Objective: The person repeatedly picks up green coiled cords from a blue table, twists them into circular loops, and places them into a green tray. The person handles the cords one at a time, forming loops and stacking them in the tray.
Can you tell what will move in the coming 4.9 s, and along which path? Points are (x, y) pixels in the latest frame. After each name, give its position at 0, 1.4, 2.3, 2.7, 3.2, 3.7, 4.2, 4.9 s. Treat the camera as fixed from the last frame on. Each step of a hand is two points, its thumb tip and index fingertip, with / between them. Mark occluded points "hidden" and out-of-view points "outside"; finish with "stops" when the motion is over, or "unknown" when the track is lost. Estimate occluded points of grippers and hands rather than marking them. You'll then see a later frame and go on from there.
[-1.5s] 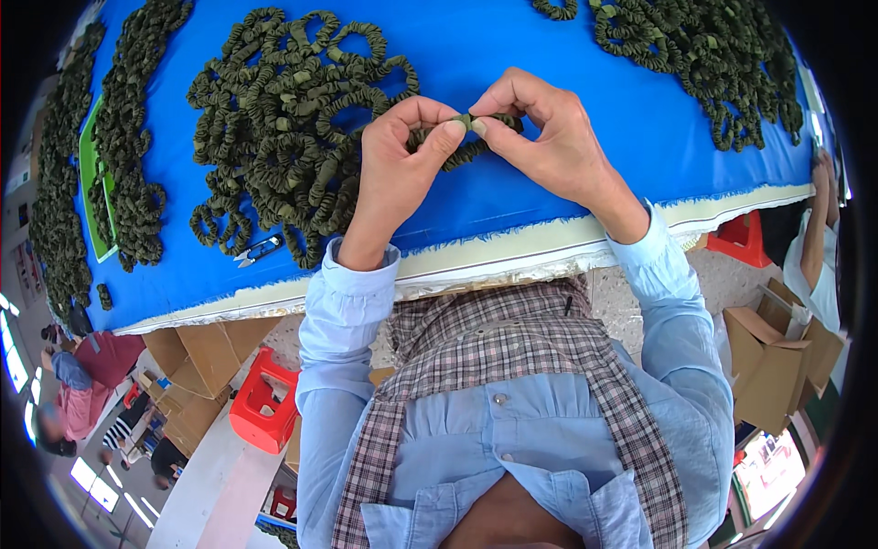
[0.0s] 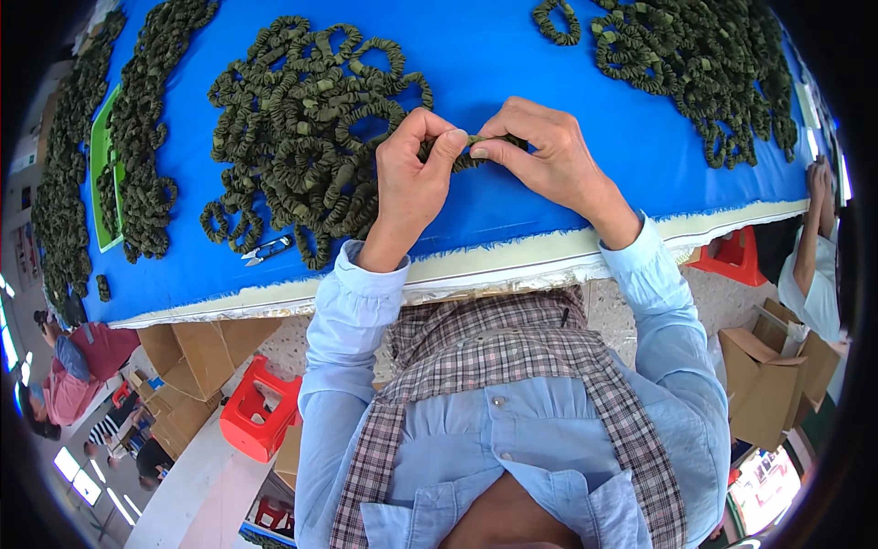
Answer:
thin green scrunchie: (473, 150) (496, 137) (637, 2) hidden hidden hidden hidden hidden
thin green scrunchie: (409, 95) (409, 95) (409, 95) (434, 84) (474, 110) (482, 124) (496, 135) (476, 127)
left hand: (462, 131)/(452, 143) (471, 151)/(461, 149) (477, 138)/(477, 115) (462, 126)/(464, 129) (448, 114)/(442, 100) (446, 120)/(450, 107) (461, 124)/(470, 113) (423, 114)/(429, 99)
right hand: (483, 149)/(487, 139) (494, 149)/(493, 132) outside (440, 85)/(447, 74) (501, 106)/(509, 101) (505, 93)/(490, 90) (500, 103)/(486, 100) (522, 92)/(503, 79)

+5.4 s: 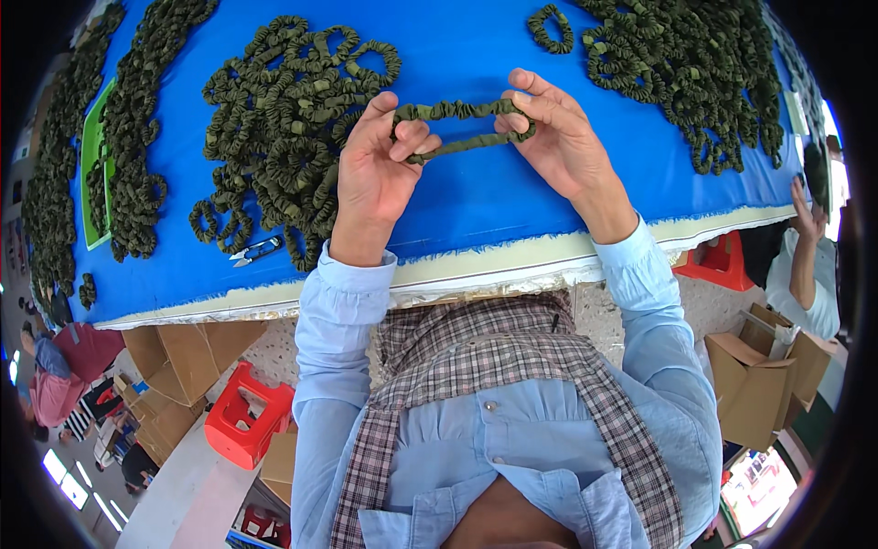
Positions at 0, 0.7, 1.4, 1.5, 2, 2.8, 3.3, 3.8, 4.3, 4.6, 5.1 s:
thin green scrunchie: (464, 129) (471, 140) (472, 165) (471, 163) (468, 160) (442, 141) (425, 130) stops
large green satin scrunchie: hidden (499, 61) (510, 60) (503, 55) (494, 82) (319, 204) (209, 316) (312, 298) (461, 263) (465, 241) (472, 229)
black-handled thread snips: (257, 251) (257, 251) (257, 251) (257, 251) (257, 251) (257, 251) (301, 210) (404, 132) (542, 156) (562, 176) (533, 213)
left hand: (390, 117)/(392, 101) (431, 126)/(434, 115) (468, 141)/(470, 133) (467, 137)/(469, 129) (461, 133)/(462, 127) (305, 190)/(269, 176) (194, 310)/(190, 286) (301, 262)/(287, 229) (466, 242)/(446, 198) (482, 227)/(465, 222) (465, 223)/(468, 227)
right hand: (522, 93)/(514, 81) (498, 107)/(488, 107) (519, 88)/(529, 72) (522, 77)/(527, 68) (529, 54)/(510, 79) (329, 72)/(328, 101) (241, 263)/(227, 253) (379, 180)/(373, 168) (495, 192)/(489, 195) (530, 194)/(524, 160) (528, 232)/(523, 203)

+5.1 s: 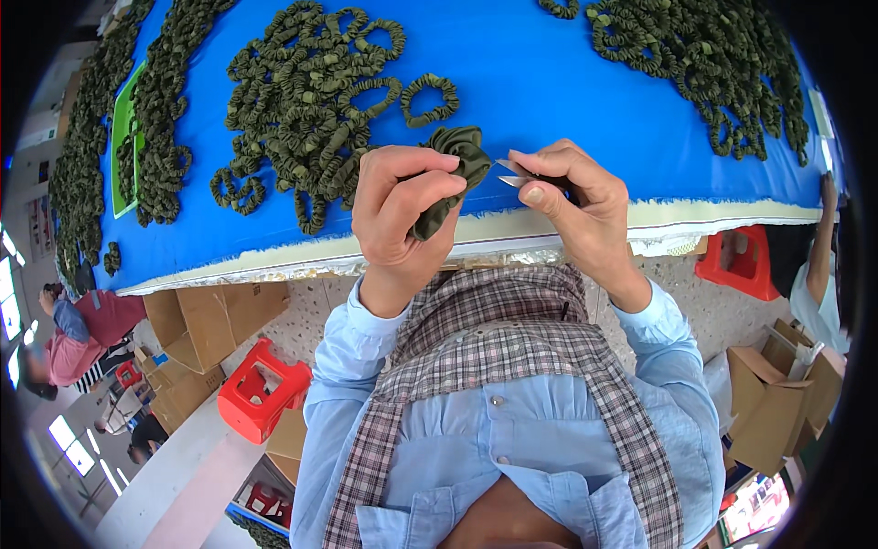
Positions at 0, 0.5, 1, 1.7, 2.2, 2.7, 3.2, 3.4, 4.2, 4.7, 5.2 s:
large green satin scrunchie: (451, 176) (453, 176) (454, 182) (475, 203) (464, 201) (477, 205) (478, 210) (478, 209) (573, 129) hidden hidden
black-handled thread snips: (532, 177) (524, 175) (560, 168) (558, 155) (517, 200) (549, 167) (516, 165) (513, 166) (542, 106) (557, 75) (295, 218)
left hand: (458, 182)/(453, 179) (462, 186)/(460, 177) (470, 185)/(460, 177) (465, 180)/(466, 166) (470, 174)/(476, 162) (463, 174)/(474, 165) (471, 178)/(478, 169) (472, 177)/(480, 169) (461, 156)/(469, 134) (419, 172)/(432, 153) (277, 224)/(282, 218)
right hand: (522, 191)/(516, 162) (515, 188)/(511, 159) (533, 187)/(541, 149) (506, 173)/(505, 160) (500, 176)/(488, 159) (504, 187)/(508, 135) (517, 180)/(521, 156) (516, 178)/(519, 157) (600, 110)/(598, 110) (531, 41)/(520, 38) (310, 244)/(270, 218)

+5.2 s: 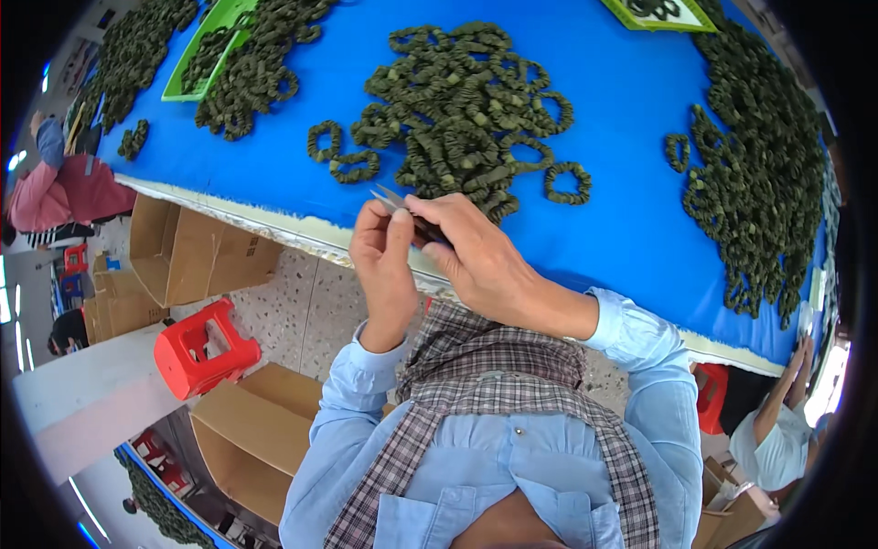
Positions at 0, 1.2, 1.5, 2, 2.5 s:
thin green scrunchie: (567, 183) (611, 189) (619, 204) stops
black-handled thread snips: (409, 215) (340, 185) stops
left hand: (401, 213)/(405, 211) (572, 208)/(571, 192) (592, 201)/(592, 206) (594, 207)/(592, 209) (583, 212)/(590, 212)
right hand: (435, 251)/(418, 208) (624, 194)/(626, 183) (643, 212)/(634, 200) (650, 220)/(640, 198) (647, 214)/(629, 195)

